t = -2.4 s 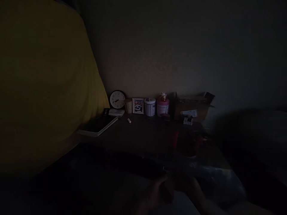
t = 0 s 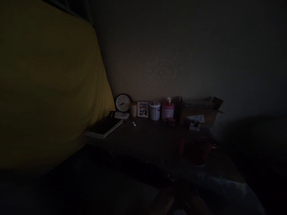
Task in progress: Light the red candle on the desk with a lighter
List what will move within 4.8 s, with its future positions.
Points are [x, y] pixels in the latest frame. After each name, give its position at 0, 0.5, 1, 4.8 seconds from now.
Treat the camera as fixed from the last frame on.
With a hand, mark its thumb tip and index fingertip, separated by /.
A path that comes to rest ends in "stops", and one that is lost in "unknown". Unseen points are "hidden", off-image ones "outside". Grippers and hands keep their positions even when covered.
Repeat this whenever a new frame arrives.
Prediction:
small matchbox: [178, 192] [173, 186] [171, 189] hidden
left hand: [174, 195]/[177, 193] [169, 184]/[171, 177] [168, 176]/[171, 176] unknown
right hand: [178, 190]/[175, 186] [180, 184]/[176, 181] [176, 188]/[174, 188] unknown

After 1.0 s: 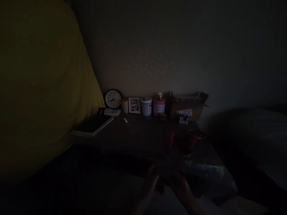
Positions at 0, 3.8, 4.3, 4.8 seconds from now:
small matchbox: [161, 179] hidden hidden [162, 171]

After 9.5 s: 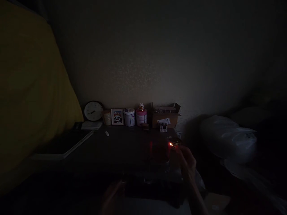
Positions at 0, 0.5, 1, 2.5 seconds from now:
wooden matchstick: [173, 146] [173, 144] [172, 144] [193, 142]
left hand: [116, 185]/[120, 182] [117, 187]/[120, 182] [117, 188]/[119, 184] [116, 192]/[119, 185]
right hand: [177, 150]/[177, 148] [176, 147]/[176, 146] [176, 145]/[176, 146] [197, 146]/[194, 146]

